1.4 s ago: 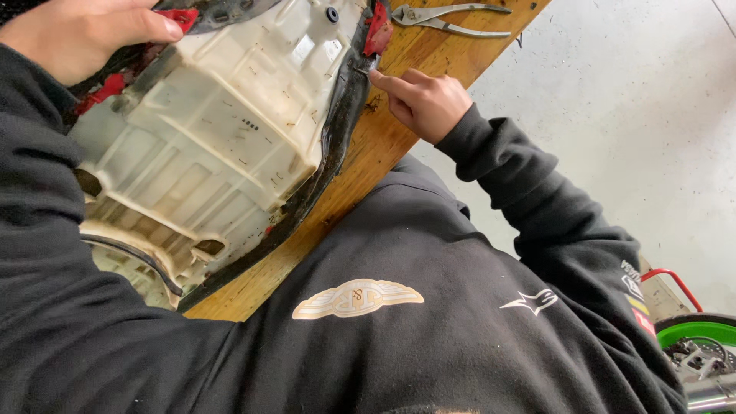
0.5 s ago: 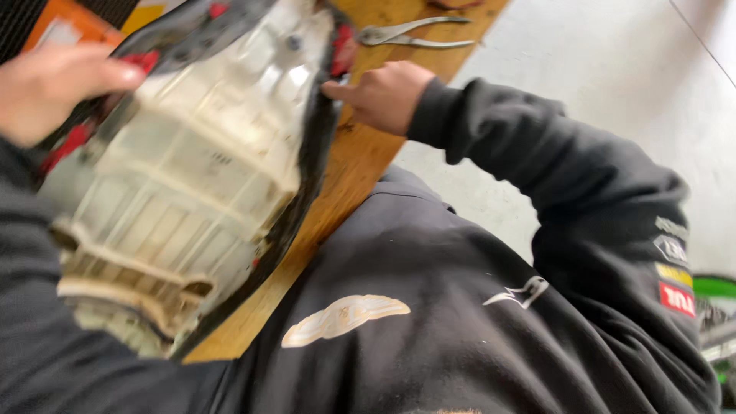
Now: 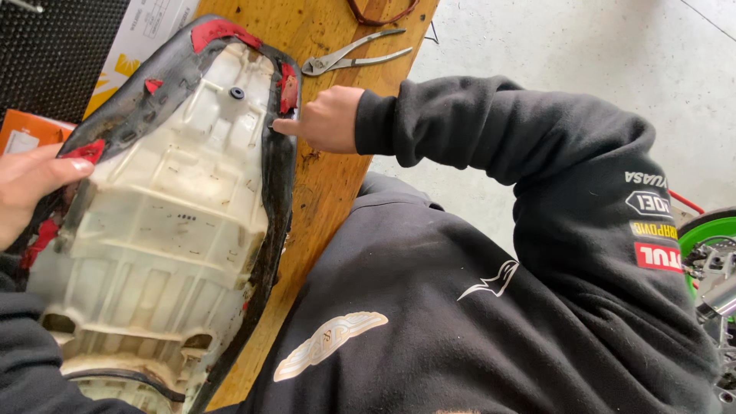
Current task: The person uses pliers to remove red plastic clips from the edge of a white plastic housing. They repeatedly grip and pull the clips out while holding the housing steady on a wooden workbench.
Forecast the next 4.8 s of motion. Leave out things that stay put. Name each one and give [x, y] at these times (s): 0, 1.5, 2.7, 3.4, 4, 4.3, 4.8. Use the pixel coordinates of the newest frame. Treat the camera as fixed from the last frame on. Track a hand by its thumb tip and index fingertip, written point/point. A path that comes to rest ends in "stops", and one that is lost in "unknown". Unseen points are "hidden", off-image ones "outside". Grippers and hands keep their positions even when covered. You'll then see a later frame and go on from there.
motorcycle seat with white plastic base: [161, 230] [164, 244] [137, 246] [138, 246] [144, 245] [142, 243] [150, 242]
metal slip-joint pliers: [343, 60] [343, 60] [334, 54] [316, 102] [307, 104] [313, 107] [315, 107]
small screwdriver with clear handle and red cap: hidden [343, 178] [312, 163] stops
left hand: [82, 159]/[85, 187] [90, 163]/[66, 197] [76, 163]/[85, 191] [74, 161]/[86, 186] [78, 161]/[87, 183] [73, 158]/[73, 188] [81, 156]/[81, 185]
right hand: [311, 124]/[273, 120] [342, 181]/[338, 172] [352, 59]/[353, 36] [333, 85]/[325, 86] [332, 69]/[340, 77] [321, 110]/[345, 74] [330, 107]/[359, 87]

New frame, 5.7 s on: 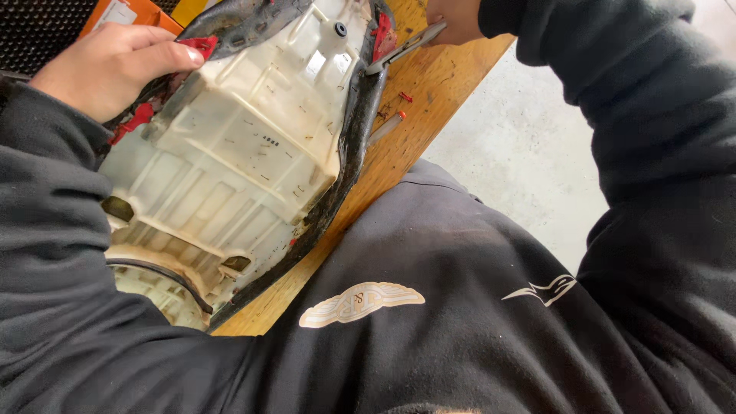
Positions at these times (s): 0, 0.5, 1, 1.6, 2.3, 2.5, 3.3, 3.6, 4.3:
metal slip-joint pliers: [403, 51] [407, 29] [401, 72] [399, 83] [400, 84] [403, 77] [433, 14] [457, 37] [412, 53]
left hand: [199, 53]/[161, 84] [195, 58]/[175, 90] [195, 58]/[177, 91] [200, 62]/[161, 98] [202, 61]/[171, 96] [204, 60]/[182, 90] [199, 57]/[177, 93] [198, 60]/[189, 86] [196, 59]/[184, 92]
right hand: [422, 46]/[449, 28] [426, 48]/[446, 31] [438, 74]/[447, 63] [438, 92]/[459, 90] [434, 94]/[457, 98] [430, 77]/[444, 76] [463, 33]/[477, 28] [472, 47]/[463, 67] [448, 73]/[450, 63]

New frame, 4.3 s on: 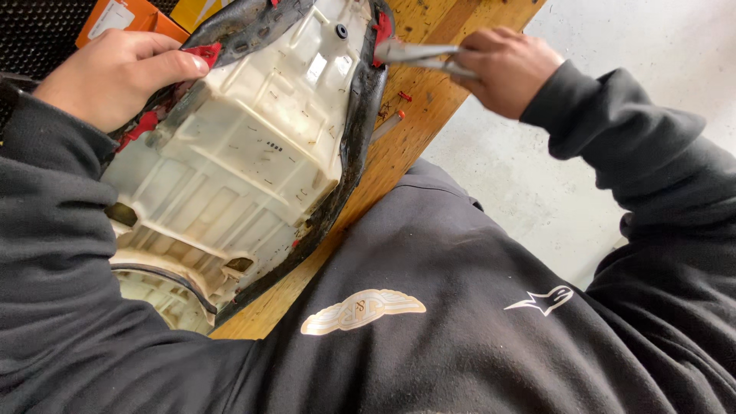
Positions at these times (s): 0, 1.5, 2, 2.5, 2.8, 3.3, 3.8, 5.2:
motorcycle seat with white plastic base: [239, 163] [239, 155] [232, 143] [237, 149] [238, 157] stops
metal slip-joint pliers: [416, 55] [403, 85] [413, 42] [444, 20] [432, 48] [418, 67] [403, 59] [437, 30]
left hand: [204, 63]/[191, 94] [196, 59]/[192, 81] [182, 47]/[177, 74] [189, 49]/[171, 87] [193, 57]/[179, 87] [205, 62]/[165, 97] [203, 59]/[174, 95] [204, 56]/[157, 91]
right hand: [452, 76]/[453, 66] [432, 106]/[437, 74] [451, 58]/[456, 38] [469, 43]/[473, 32] [472, 61]/[466, 44] [478, 60]/[454, 56] [458, 53]/[438, 42] [457, 54]/[468, 45]

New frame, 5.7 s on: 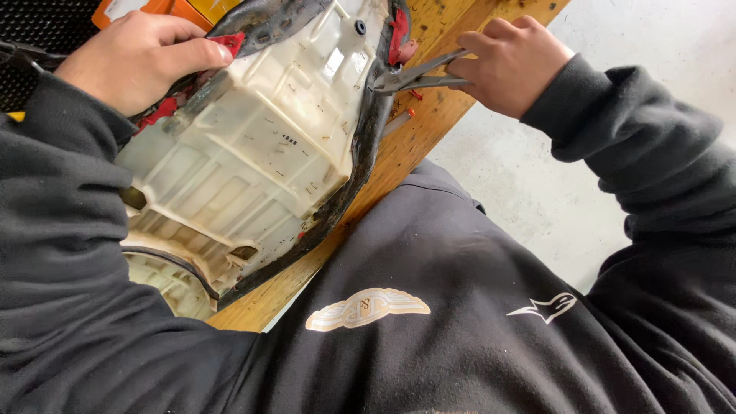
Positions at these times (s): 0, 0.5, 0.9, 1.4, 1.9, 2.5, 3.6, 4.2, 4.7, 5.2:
motorcycle seat with white plastic base: [251, 155] [249, 157] [247, 157] [247, 157] [252, 161] [250, 161] [240, 144] stops
metal slip-joint pliers: [412, 78] [409, 81] [409, 84] [408, 82] [407, 84] [413, 97] [464, 41] [448, 27] [445, 30] [451, 31]
left hand: [231, 49]/[178, 79] [231, 51]/[179, 83] [229, 49]/[187, 84] [230, 49]/[187, 85] [235, 57]/[210, 89] [236, 56]/[204, 90] [210, 30]/[179, 64] [215, 36]/[184, 70] [214, 39]/[193, 73] [214, 46]/[197, 73]
right hand: [452, 75]/[464, 70] [442, 94]/[461, 70] [444, 94]/[466, 82] [441, 90]/[467, 76] [437, 92]/[464, 80] [432, 112]/[467, 110] [472, 63]/[495, 76] [462, 60]/[472, 39] [458, 62]/[467, 42] [388, 132]/[385, 118]

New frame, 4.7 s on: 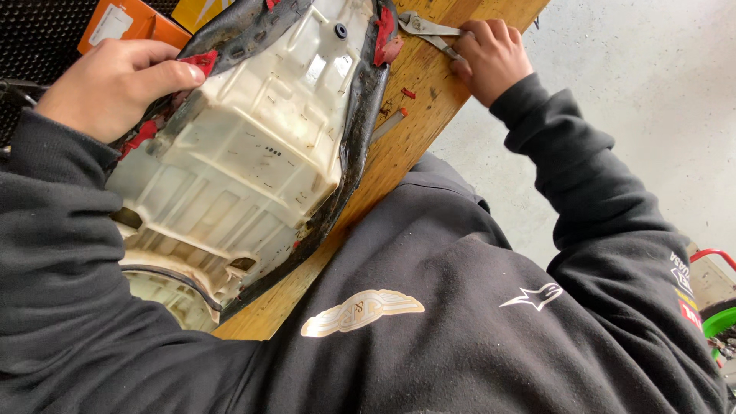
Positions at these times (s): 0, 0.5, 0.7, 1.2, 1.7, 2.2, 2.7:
small screwdriver with clear handle and red cap: [389, 123] [386, 135] [424, 106] [402, 76] [405, 71] stops
right hand: [453, 63]/[460, 43] [385, 140]/[381, 126] [429, 114]/[427, 102] [431, 95]/[405, 76] [432, 86]/[407, 73] stops

